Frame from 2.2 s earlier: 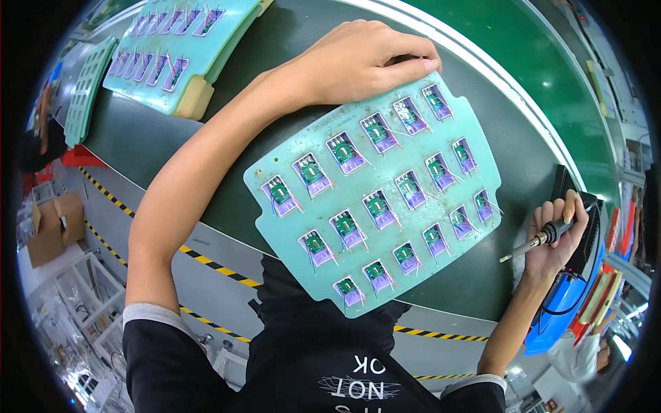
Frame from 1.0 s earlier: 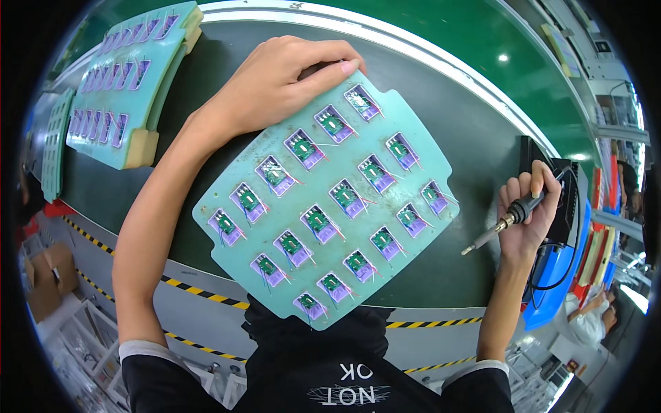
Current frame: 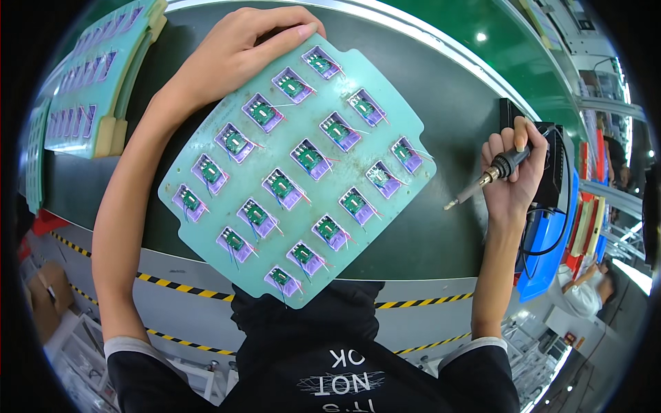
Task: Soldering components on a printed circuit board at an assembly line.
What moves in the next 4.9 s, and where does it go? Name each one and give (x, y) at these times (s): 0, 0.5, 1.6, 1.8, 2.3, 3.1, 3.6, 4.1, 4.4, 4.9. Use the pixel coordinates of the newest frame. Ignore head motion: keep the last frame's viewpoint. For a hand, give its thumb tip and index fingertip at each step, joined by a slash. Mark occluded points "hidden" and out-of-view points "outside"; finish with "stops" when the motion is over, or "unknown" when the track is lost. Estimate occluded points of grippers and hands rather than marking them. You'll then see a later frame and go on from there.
soldering iron: (499, 168) (502, 158) (507, 146) (510, 151) (503, 151) (499, 150) (499, 154) (502, 163) (498, 168) (496, 172)
mint green slotted cover plate: (297, 170) (295, 172) (293, 179) (300, 176) (296, 172) (289, 170) (294, 170) (309, 169) (283, 175) (281, 173)
left hand: (310, 34)/(312, 43) (311, 27)/(317, 28) (303, 26)/(311, 23) (320, 29)/(325, 25) (317, 26)/(318, 32) (312, 32)/(313, 44) (318, 35)/(316, 46) (194, 88)/(206, 79) (183, 267)/(167, 227) (203, 238)/(187, 214)
right hand: (532, 122)/(524, 149) (529, 118)/(522, 141) (529, 113)/(525, 135) (531, 120)/(527, 141) (532, 120)/(525, 139) (534, 123)/(522, 138) (533, 125)/(526, 143) (533, 128)/(527, 151) (527, 123)/(520, 148) (526, 122)/(516, 152)

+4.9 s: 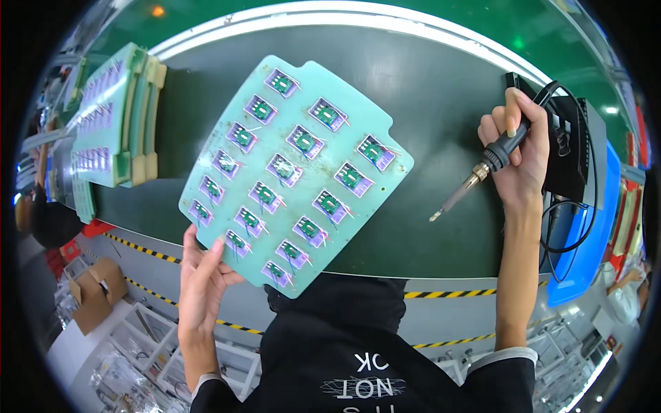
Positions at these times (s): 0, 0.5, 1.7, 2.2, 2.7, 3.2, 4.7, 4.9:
soldering iron: (494, 158) (490, 187) (468, 172) (494, 191) (477, 178) (479, 176) (471, 187) (480, 201)
mint green slotted cover plate: (286, 178) (327, 62) outside hidden (80, 195) (85, 173) stops
cream tray of purple circuit modules: hidden (353, 70) outside stops
mint green slotted cover plate: (101, 116) (101, 116) (101, 116) (101, 116) (101, 116) (101, 116) (246, 134) (295, 138)
left hand: (217, 238)/(211, 219) (266, 110)/(284, 97) outside unknown
right hand: (525, 93)/(517, 132) (515, 121)/(504, 161) (488, 104)/(484, 144) (522, 130)/(521, 153) (502, 118)/(499, 140) (504, 116)/(498, 134) (502, 103)/(496, 147) (526, 124)/(511, 165)

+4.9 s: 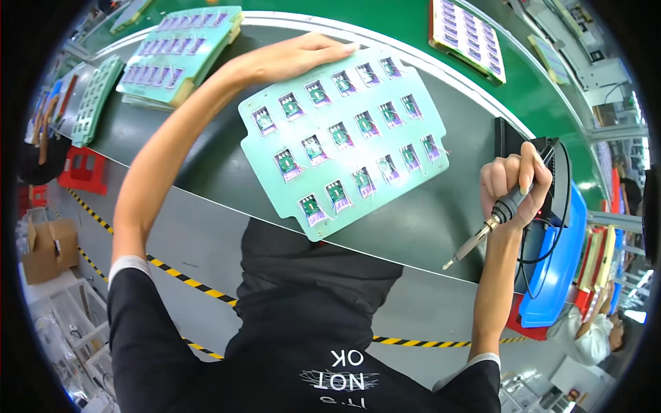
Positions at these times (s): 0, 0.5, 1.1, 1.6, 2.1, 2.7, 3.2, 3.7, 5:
soldering iron: (503, 211) (517, 207) (514, 199) (507, 198) (502, 194) (495, 195) (495, 194) (518, 180) (519, 163)
mint green slotted cover plate: (344, 139) (360, 171) (364, 184) (351, 180) (362, 166) (368, 169) (371, 173) (368, 175) (381, 175)
left hand: (354, 58)/(349, 67) (393, 48)/(416, 45) (410, 80)/(427, 84) (397, 74)/(414, 80) (404, 82)/(428, 84) (400, 81)/(418, 91) (401, 84)/(420, 91) (404, 83)/(422, 89) (420, 87)/(448, 89)
right hand: (539, 157)/(527, 184) (551, 159)/(539, 183) (536, 149)/(527, 172) (531, 144)/(523, 170) (531, 141)/(522, 169) (524, 139)/(517, 167) (525, 138)/(518, 169) (561, 155)/(543, 172) (573, 152)/(548, 164)

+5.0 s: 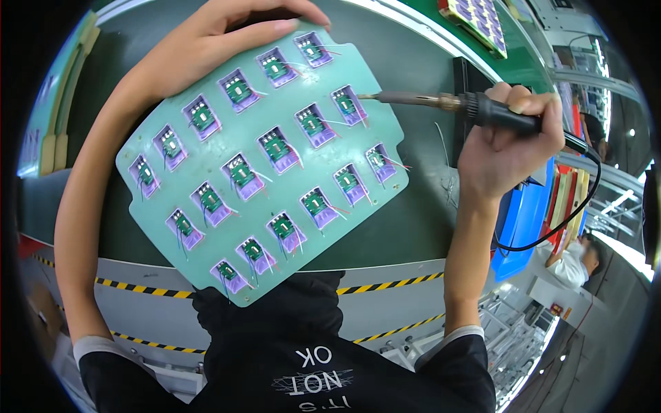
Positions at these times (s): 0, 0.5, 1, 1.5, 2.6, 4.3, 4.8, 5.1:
soldering iron: (475, 108) (445, 107) (436, 109) (436, 112) (501, 170) (494, 149) (508, 155) (512, 164)
mint green slotted cover plate: (263, 163) (259, 159) (262, 159) (264, 160) (269, 165) hidden (252, 183) (255, 183)
left hand: (299, 17)/(350, 11) (284, 25)/(318, 26) (284, 28)/(318, 28) (286, 30)/(317, 29) (302, 23)/(324, 17) unknown
right hand: (556, 101)/(520, 112) (549, 109)/(503, 114) (537, 108)/(499, 115) (538, 110)/(499, 116) (582, 187)/(544, 187) (571, 155)/(542, 166) (563, 151)/(539, 165) (559, 147)/(539, 165)

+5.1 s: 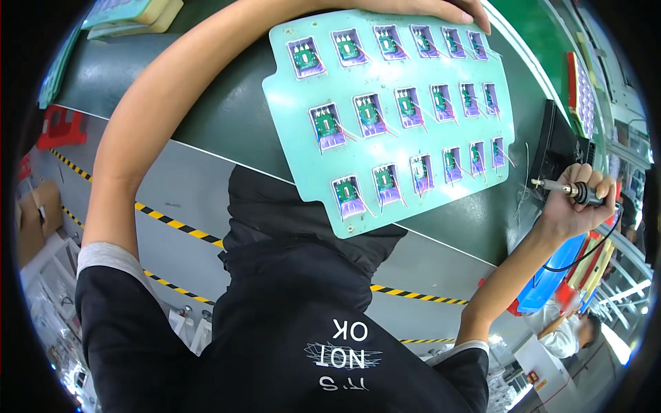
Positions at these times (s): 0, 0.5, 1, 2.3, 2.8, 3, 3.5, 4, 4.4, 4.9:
soldering iron: (578, 192) (570, 199) (568, 195) (555, 201) (549, 207) (542, 196) (538, 191) (536, 186) (530, 185) (515, 213)
mint green slotted cover plate: (398, 112) (409, 113) (400, 115) (443, 88) (495, 12) outside (544, 25) (548, 26) (568, 22) hidden
cream tray of purple circuit modules: hidden hidden hidden hidden (478, 15) (509, 3) (532, 22) (534, 35) stops
left hand: (478, 20)/(487, 26) (222, 69)/(236, 37) (301, 149)/(277, 82) (316, 32)/(329, 35) outside outside (515, 17)/(516, 33) (523, 7)/(520, 30) (545, 17)/(539, 19) unknown
right hand: (614, 189)/(598, 198) (604, 184)/(590, 195) (599, 177)/(586, 188) (591, 183)/(567, 188) (585, 180)/(563, 190) (576, 167)/(553, 181) (569, 162)/(549, 179) (567, 159)/(547, 173) (564, 160)/(544, 175) (555, 186)/(542, 198)

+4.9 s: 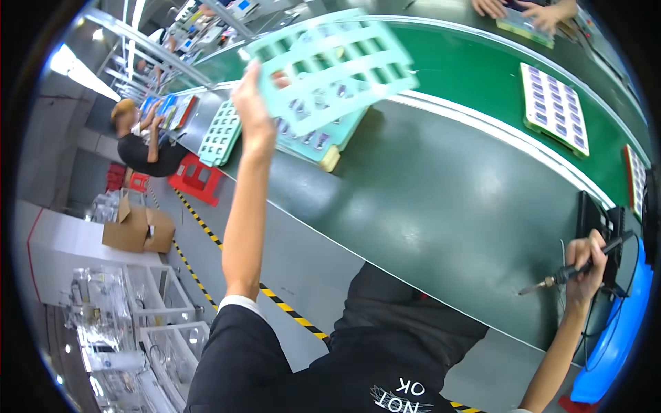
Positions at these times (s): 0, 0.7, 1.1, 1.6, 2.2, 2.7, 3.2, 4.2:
soldering iron: (564, 276) (557, 267) (553, 262) (564, 239) (582, 226) (577, 217) (571, 237) (566, 238)
mint green slotted cover plate: (330, 70) (218, 131) (227, 108) (227, 108) (227, 108) (227, 108) (227, 108) hidden
mint green covered jig with circuit modules: (315, 124) (315, 124) (315, 124) (316, 115) (349, 107) (445, 163) (464, 194) (488, 212)
left hand: (247, 66)/(268, 69) (194, 155)/(200, 167) (265, 123)/(257, 139) (269, 131)/(271, 126) (278, 100)/(277, 85) (439, 84)/(450, 82) (475, 95)/(482, 95) (478, 99)/(476, 104)
right hand: (592, 236)/(585, 253) (585, 234)/(579, 251) (584, 231)/(578, 246) (589, 205)/(583, 222) (606, 184)/(601, 204) (609, 163)/(602, 196) (601, 183)/(592, 210) (592, 181)/(585, 216)

